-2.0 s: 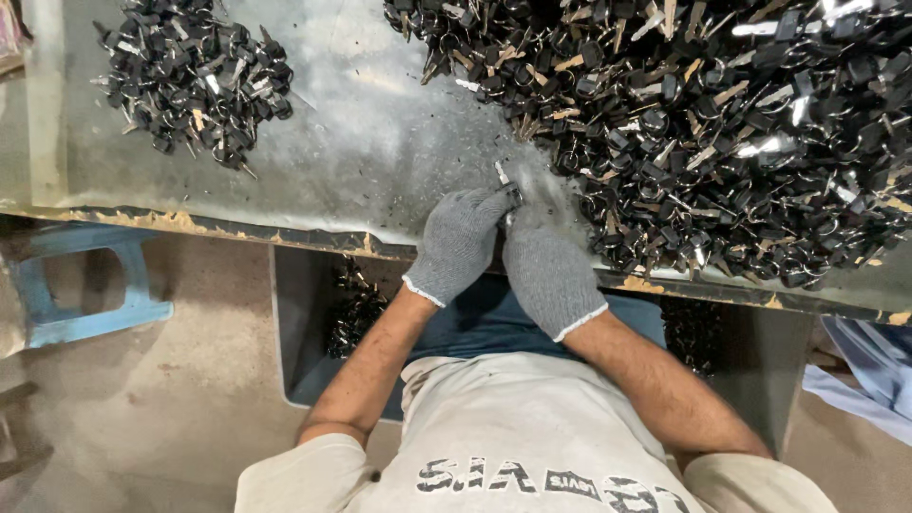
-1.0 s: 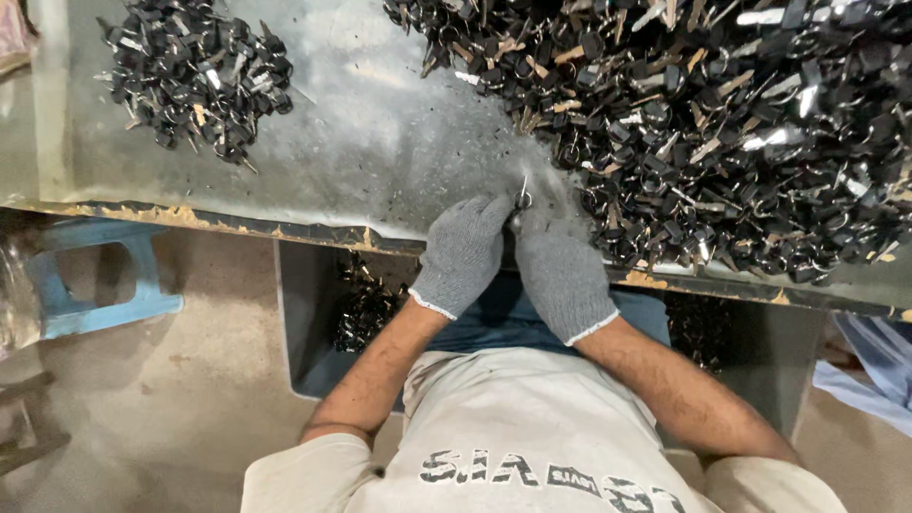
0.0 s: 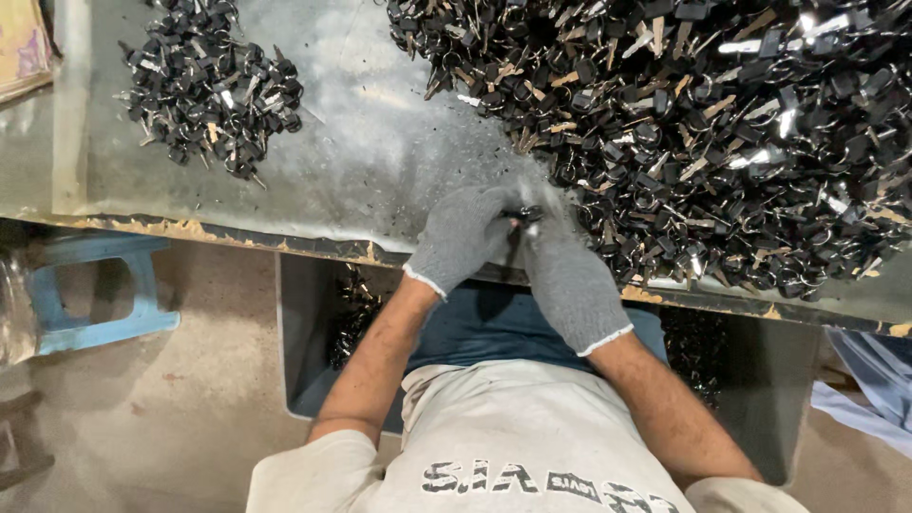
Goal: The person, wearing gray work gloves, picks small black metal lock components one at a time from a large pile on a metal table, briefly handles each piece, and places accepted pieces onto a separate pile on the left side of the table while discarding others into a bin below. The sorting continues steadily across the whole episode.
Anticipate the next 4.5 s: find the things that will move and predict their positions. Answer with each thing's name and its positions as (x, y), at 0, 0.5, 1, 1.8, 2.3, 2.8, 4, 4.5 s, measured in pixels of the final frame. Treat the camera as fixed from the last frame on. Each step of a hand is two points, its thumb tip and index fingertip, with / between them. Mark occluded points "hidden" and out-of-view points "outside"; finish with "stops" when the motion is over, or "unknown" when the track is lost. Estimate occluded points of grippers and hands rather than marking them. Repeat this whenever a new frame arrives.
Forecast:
black-headed keys on a ring: (524, 214) (512, 223) (514, 229) (379, 177) (283, 139) stops
black-headed keys on a ring: (487, 105) (487, 105) (487, 105) (482, 108) (522, 232) (517, 210) stops
small metal hand tool: (523, 249) (522, 250) (522, 252) (517, 231) (516, 232) (515, 233) (536, 231) (523, 229)
left hand: (510, 223)/(513, 200) (499, 234)/(501, 221) (499, 243)/(491, 235) (485, 116)/(466, 91) (519, 235)/(513, 213) (496, 238)/(498, 216) (500, 230)/(496, 197) (500, 238)/(504, 216)
right hand: (528, 252)/(535, 242) (523, 231)/(527, 180) (534, 268)/(543, 219) (515, 243)/(527, 184) (517, 283)/(528, 273) (519, 245)/(534, 222) (539, 250)/(558, 201) (541, 239)/(551, 220)

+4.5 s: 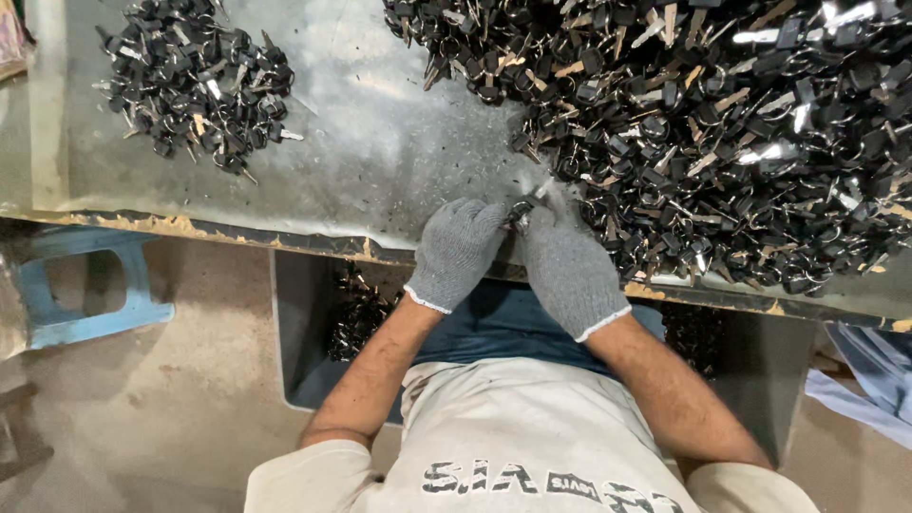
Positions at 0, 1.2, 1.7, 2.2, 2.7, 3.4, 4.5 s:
small metal hand tool: (523, 222) (524, 231) (528, 226) (532, 237) (535, 248) (512, 254) (518, 240)
left hand: (500, 232)/(503, 210) (496, 228)/(497, 211) (496, 242)/(493, 231) (492, 236)/(491, 220) (496, 237)/(490, 225) (498, 221)/(486, 198) (493, 236)/(499, 203)
right hand: (541, 233)/(551, 213) (528, 241)/(540, 179) (520, 248)/(534, 220) (535, 243)/(539, 231) (531, 258)/(525, 179) (514, 274)/(522, 230) (528, 251)/(536, 210)

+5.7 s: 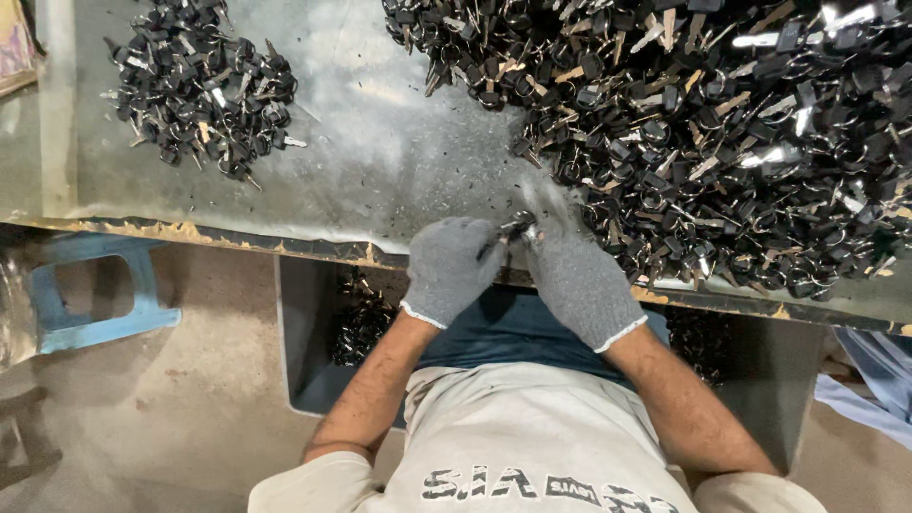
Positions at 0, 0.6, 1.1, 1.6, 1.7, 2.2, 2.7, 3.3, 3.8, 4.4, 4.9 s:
black-headed keys on a ring: (517, 225) (303, 121) stops
black-headed keys on a ring: hidden (520, 201) (511, 214) (509, 208) (509, 207) (506, 204) (515, 221) (512, 218) (494, 230) (504, 220) (505, 217)
small metal hand tool: (530, 235) (535, 238) (528, 229) (520, 219) (521, 221) (524, 229) (527, 236) (523, 226) (501, 263) (520, 236) hidden
left hand: (492, 239)/(484, 234) (506, 212)/(503, 176) (494, 231)/(495, 214) (489, 228)/(493, 209) (489, 230)/(493, 213) (483, 225)/(495, 194) (496, 240)/(489, 225) (505, 249)/(490, 245) (483, 213)/(475, 190) (492, 239)/(493, 206) (499, 237)/(500, 217)
right hand: (520, 244)/(521, 171) (542, 265)/(555, 247) (532, 242)/(531, 183) (529, 239)/(530, 178) (528, 232)/(531, 180) (514, 234)/(521, 197) (533, 255)/(541, 226) (517, 249)/(523, 199) (507, 288)/(517, 267) (522, 252)/(539, 215) (535, 258)/(539, 241)

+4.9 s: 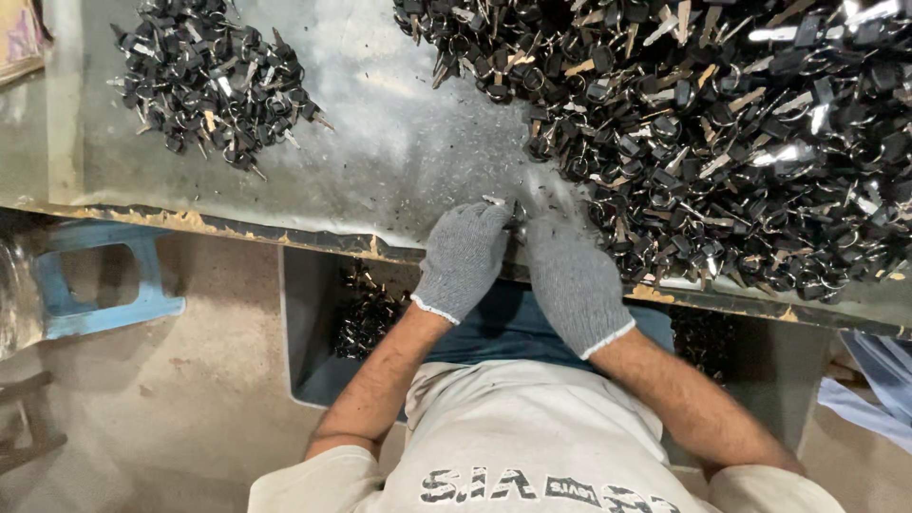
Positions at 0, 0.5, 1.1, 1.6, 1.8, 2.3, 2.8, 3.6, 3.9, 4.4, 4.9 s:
black-headed keys on a ring: (510, 212) (519, 216) (520, 199) (521, 224) (520, 217) (418, 153) (314, 96) stops
black-headed keys on a ring: hidden hidden hidden hidden hidden hidden (529, 170) (521, 203) (521, 205) (522, 202) (521, 194)
left hand: (504, 232)/(505, 212) (504, 232)/(505, 218) (496, 240)/(510, 214) (502, 240)/(495, 227) (502, 250)/(499, 234) (470, 183)/(465, 169) (509, 207)/(515, 186) (505, 229)/(499, 209) (503, 232)/(503, 209) (506, 224)/(504, 195) (501, 224)/(509, 204)
right hand: (539, 254)/(544, 237) (531, 234)/(534, 177) (527, 239)/(539, 192) (528, 257)/(540, 192) (541, 254)/(550, 244) (528, 250)/(541, 188) (531, 251)/(540, 190) (533, 253)/(544, 190) (533, 248)/(542, 192) (545, 252)/(545, 199) (531, 226)/(534, 196)

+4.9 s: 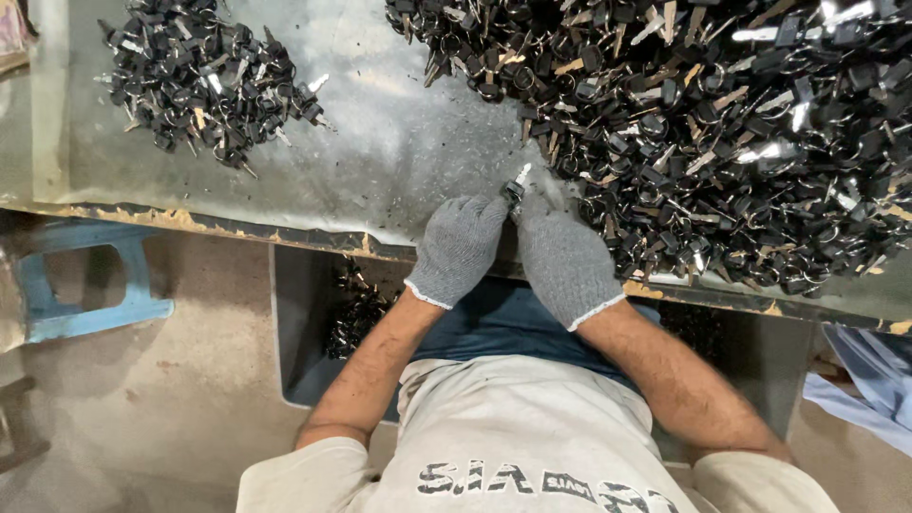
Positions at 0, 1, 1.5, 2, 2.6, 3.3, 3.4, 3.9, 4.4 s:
black-headed keys on a ring: (513, 192) (505, 210) (516, 223) (521, 209) (510, 211) (516, 208) (516, 205) (505, 206) (507, 204)
left hand: (493, 222)/(501, 202) (486, 227)/(492, 197) (498, 249)/(498, 226) (498, 243)/(489, 236) (523, 215)/(503, 199) (494, 226)/(497, 209) (493, 231)/(496, 210) (492, 233)/(488, 201) (493, 236)/(493, 219)
right hand: (522, 224)/(525, 195) (506, 244)/(513, 237) (530, 248)/(537, 237) (518, 249)/(539, 221) (526, 270)/(533, 253) (532, 242)/(535, 226) (527, 247)/(535, 215) (521, 247)/(532, 189) (524, 235)/(534, 177)

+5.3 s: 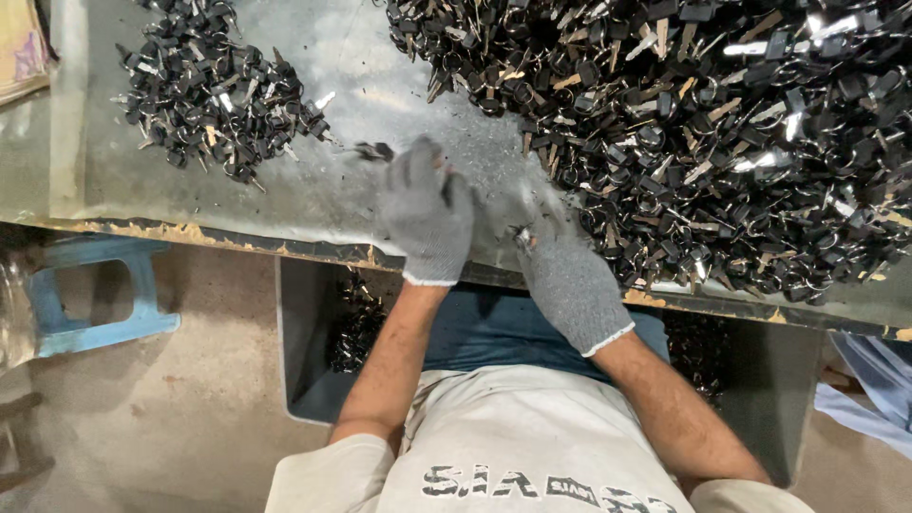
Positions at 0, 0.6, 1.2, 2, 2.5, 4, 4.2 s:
black-headed keys on a ring: (375, 151) (313, 133) stops
black-headed keys on a ring: hidden (534, 209) (516, 220) (523, 237) (524, 222) stops
small metal hand tool: (523, 237) (542, 229) (534, 240) (524, 255) (551, 223) (533, 228) hidden
left hand: (447, 158)/(434, 139) (510, 237)/(520, 203) (498, 237)/(498, 211) (502, 256)/(496, 246) (510, 249)/(503, 226) (501, 238)/(504, 220) (501, 241)/(504, 219)
right hand: (521, 251)/(532, 189) (538, 249)/(547, 234) (533, 241)/(539, 233) (528, 271)/(541, 259) (546, 244)/(573, 221) (531, 249)/(537, 242) (533, 244)/(536, 230)

